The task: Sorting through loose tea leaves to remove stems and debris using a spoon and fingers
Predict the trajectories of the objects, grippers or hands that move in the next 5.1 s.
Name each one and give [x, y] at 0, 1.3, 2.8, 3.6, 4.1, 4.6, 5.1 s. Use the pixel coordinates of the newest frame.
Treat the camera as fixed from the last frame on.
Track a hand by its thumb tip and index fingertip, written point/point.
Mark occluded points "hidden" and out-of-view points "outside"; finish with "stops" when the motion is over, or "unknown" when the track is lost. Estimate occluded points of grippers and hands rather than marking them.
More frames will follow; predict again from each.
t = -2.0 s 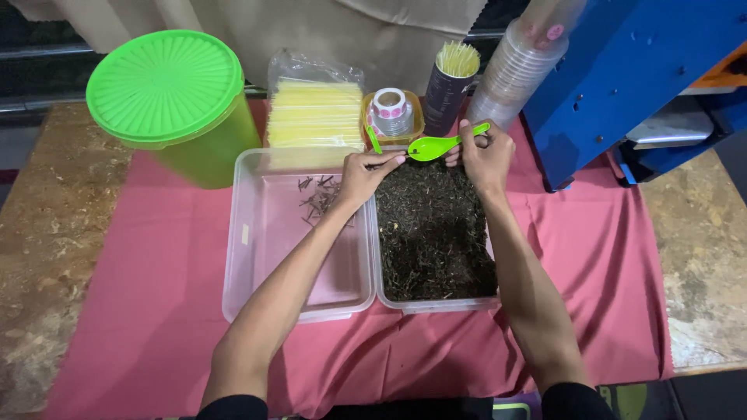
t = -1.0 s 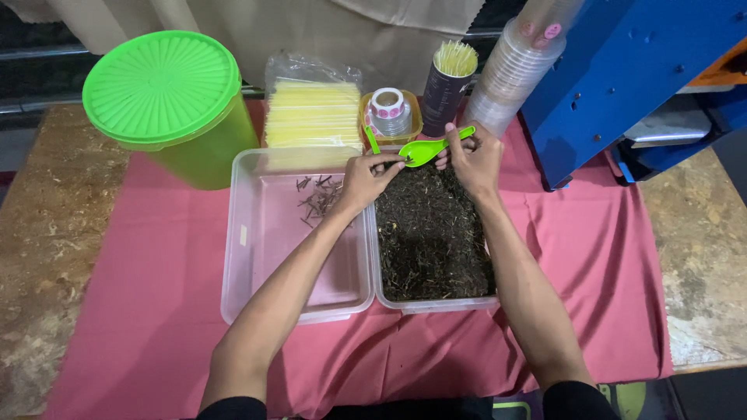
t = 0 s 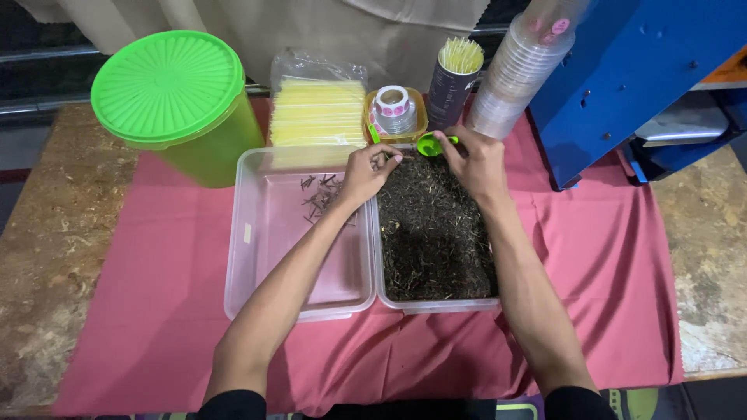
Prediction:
green plastic spoon: [437, 142] [450, 167] [457, 137] [468, 145] [452, 146] [451, 141] [446, 137]
left hand: [398, 162]/[400, 156] [380, 171]/[381, 167] [407, 145]/[409, 143] [408, 153]/[410, 150] stops
right hand: [438, 135]/[442, 138] [464, 154]/[468, 157] [465, 113]/[468, 128] [469, 124]/[477, 122] [451, 125]/[458, 138] [457, 120]/[456, 135] [454, 118]/[453, 130]

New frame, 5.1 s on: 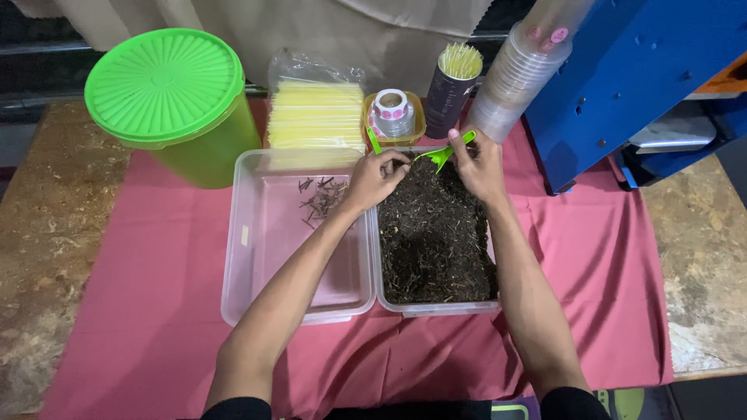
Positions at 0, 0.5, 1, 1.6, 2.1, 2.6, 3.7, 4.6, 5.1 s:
green plastic spoon: [445, 152] [444, 151] [444, 148] [440, 149] [437, 151] [440, 150] [441, 150] [441, 150] [423, 161]
left hand: [405, 170]/[410, 164] [408, 170]/[408, 168] [412, 172]/[408, 161] [405, 166]/[405, 150] [411, 178]/[416, 166] [410, 181]/[416, 162] [406, 180]/[412, 168] [407, 168]/[409, 166] [388, 145]/[388, 181]
right hand: [454, 133]/[452, 145] [456, 129]/[454, 142] [459, 128]/[456, 144] [458, 128]/[454, 141] [452, 131]/[447, 145] [456, 129]/[451, 144] [460, 128]/[456, 143] [463, 127]/[456, 141] [427, 156]/[430, 159]

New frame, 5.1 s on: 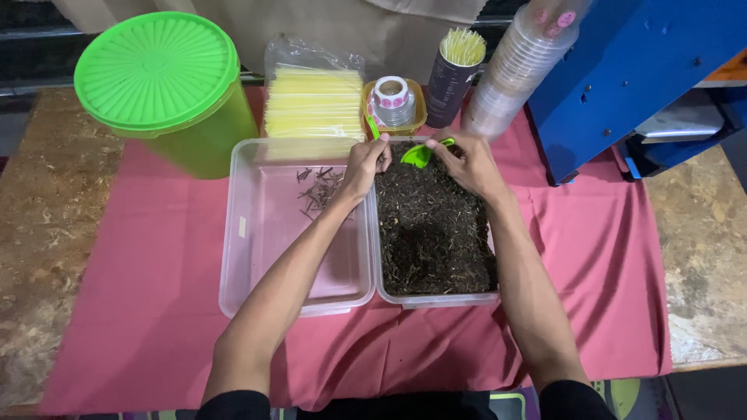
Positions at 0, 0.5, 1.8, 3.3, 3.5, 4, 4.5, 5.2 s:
green plastic spoon: [424, 152] [428, 169] [443, 143] [442, 144] [443, 144] [438, 145] stops
left hand: [388, 135]/[388, 172] [395, 137]/[390, 170] [408, 157]/[409, 138] [408, 168]/[412, 159] [408, 160]/[414, 150] [409, 166]/[415, 155] [414, 172]/[422, 151] [414, 172]/[421, 158]
right hand: [428, 146]/[431, 149] [424, 155]/[430, 170] [459, 116]/[454, 135] [457, 119]/[451, 137] [458, 118]/[451, 136] [449, 123]/[445, 139] stops

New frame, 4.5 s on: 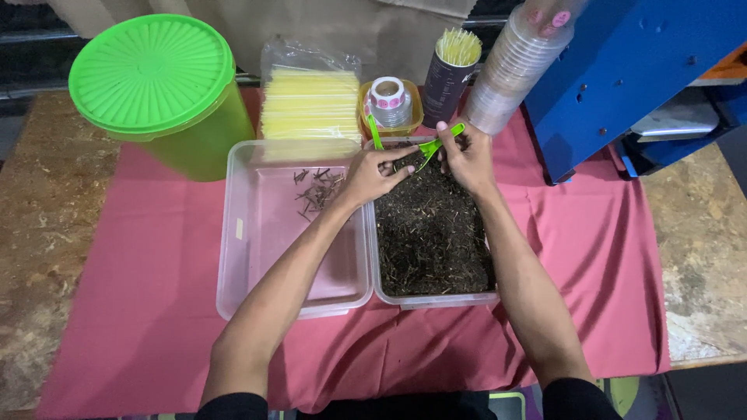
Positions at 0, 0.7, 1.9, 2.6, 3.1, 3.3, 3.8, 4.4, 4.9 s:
left hand: [410, 172]/[418, 150] [410, 171]/[418, 158] [399, 174]/[400, 159] [406, 180]/[417, 157] stops

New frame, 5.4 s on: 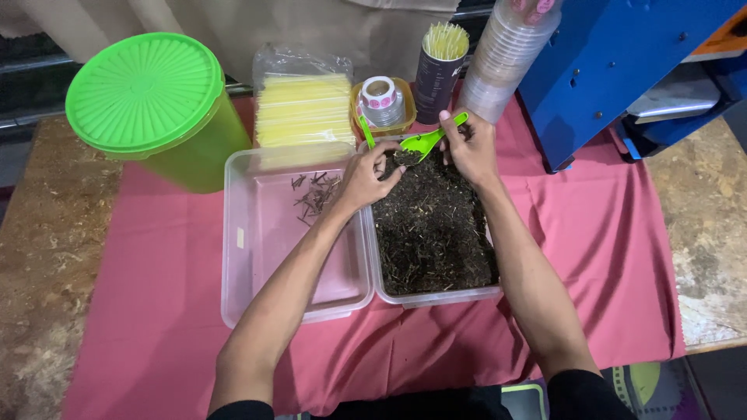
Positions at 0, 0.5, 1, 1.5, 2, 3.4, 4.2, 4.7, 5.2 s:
green plastic spoon: [426, 141] [427, 140] [427, 141] [424, 142] [411, 154] [423, 141] stops
left hand: [400, 174]/[402, 151] [402, 173]/[405, 158] [402, 173]/[409, 158] [396, 165]/[400, 149] [400, 155]/[407, 144] [402, 173]/[400, 163] stops
right hand: [443, 115]/[439, 129] [443, 115]/[438, 129] [441, 115]/[436, 128] [436, 120]/[434, 135] [414, 139]/[416, 145] [437, 117]/[433, 131] stops

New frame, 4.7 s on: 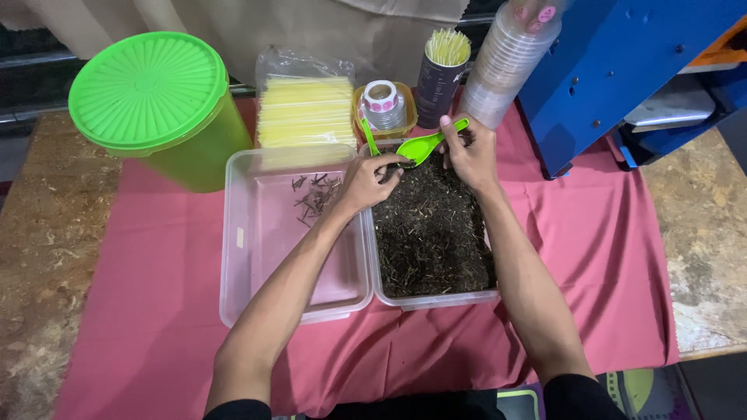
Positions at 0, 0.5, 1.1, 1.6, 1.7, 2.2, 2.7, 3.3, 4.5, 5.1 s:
green plastic spoon: [428, 144] [429, 144] [428, 145] [428, 144] [428, 144] [426, 145] [427, 145] [425, 144] [470, 139] [455, 164]
left hand: [399, 176]/[409, 164] [401, 173]/[405, 167] [400, 170]/[408, 162] [401, 166]/[405, 163] [402, 169]/[407, 161] [402, 174]/[409, 166] [401, 170]/[407, 165] [398, 173]/[410, 159] [406, 160]/[394, 176] [405, 162]/[392, 179]
right hand: [444, 119]/[439, 132] [444, 119]/[438, 132] [445, 120]/[440, 132] [442, 120]/[437, 134] [442, 120]/[437, 133] [440, 121]/[436, 134] [441, 121]/[437, 134] [436, 125]/[436, 138] [469, 113]/[477, 123] [443, 145]/[445, 144]

